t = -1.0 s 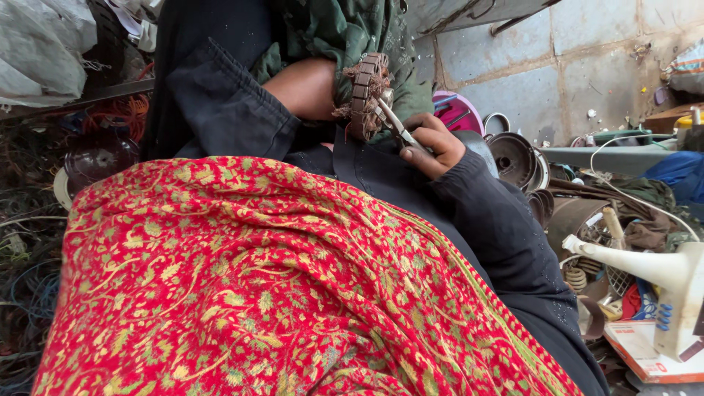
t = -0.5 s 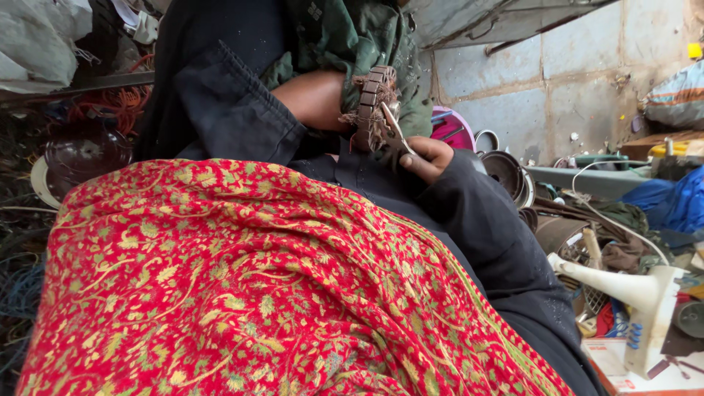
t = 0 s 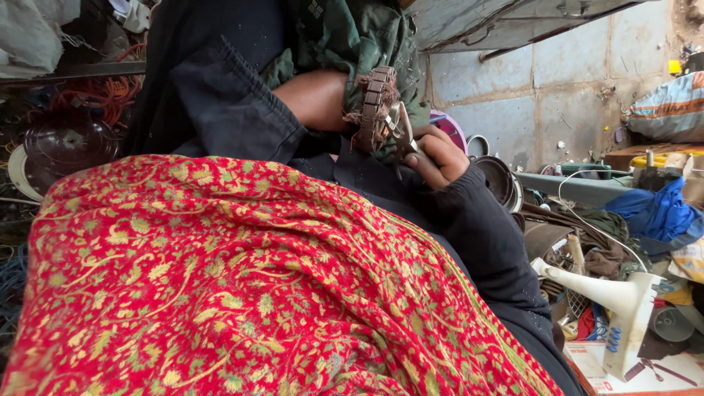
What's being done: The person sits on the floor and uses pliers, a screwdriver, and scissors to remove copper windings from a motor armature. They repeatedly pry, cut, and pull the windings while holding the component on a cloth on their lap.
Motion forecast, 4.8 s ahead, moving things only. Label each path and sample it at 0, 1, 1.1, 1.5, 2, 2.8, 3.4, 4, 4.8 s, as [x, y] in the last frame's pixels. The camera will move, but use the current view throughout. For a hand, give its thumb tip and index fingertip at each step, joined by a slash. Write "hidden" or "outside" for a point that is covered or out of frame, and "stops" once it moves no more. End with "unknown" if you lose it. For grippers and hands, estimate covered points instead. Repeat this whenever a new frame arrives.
round motor armature with copper windings: [377, 108] [383, 109] [383, 109] [385, 100] [381, 83] [379, 95] [371, 82] [354, 85] [381, 85]
metal pliers: [404, 134] [402, 141] [403, 140] [401, 129] [408, 122] [421, 117] [442, 97] [413, 99] [414, 106]
green cloth: [357, 42] [360, 42] [360, 41] [360, 39] [370, 27] [361, 41] [366, 43] [349, 41] [355, 40]
left hand: [361, 124]/[362, 103] [363, 120]/[363, 101] [365, 120]/[366, 101] [375, 111]/[382, 97] [370, 102]/[383, 81] [349, 126]/[361, 108] [351, 121]/[364, 102] [360, 112]/[375, 98] [369, 110]/[371, 83]
right hand: [412, 161]/[412, 156] [412, 166]/[403, 168] [415, 161]/[403, 167] [413, 150]/[401, 163] [397, 147]/[409, 123] [415, 139]/[439, 125] [449, 127]/[465, 97] [420, 122]/[437, 96] [421, 140]/[422, 116]

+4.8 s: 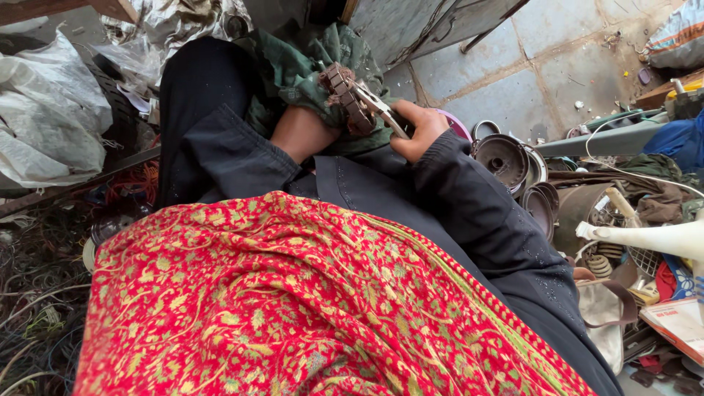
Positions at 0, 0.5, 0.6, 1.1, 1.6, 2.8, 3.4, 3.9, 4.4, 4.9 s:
round motor armature with copper windings: [349, 99] [344, 94] [345, 94] [348, 105] [348, 116] [342, 111] stops
metal pliers: [381, 109] [379, 91] [378, 91] [385, 98] [388, 102] [381, 98] [385, 101] [382, 95] [380, 87] [389, 88]
left hand: [344, 124]/[340, 100] [344, 126]/[341, 102] [344, 126]/[341, 102] [340, 129]/[338, 109] [333, 138]/[335, 114] [335, 136]/[334, 96] [334, 136]/[331, 98] [337, 137]/[336, 98] [336, 137]/[338, 90] [334, 138]/[334, 93]
right hand: [396, 137]/[392, 116] [383, 105]/[393, 87] [381, 102]/[393, 94] [391, 110]/[396, 101] [400, 117]/[395, 115] [393, 123]/[391, 114] [395, 120]/[395, 111] [391, 111]/[404, 102] [388, 111]/[399, 100] [400, 108]/[409, 96]

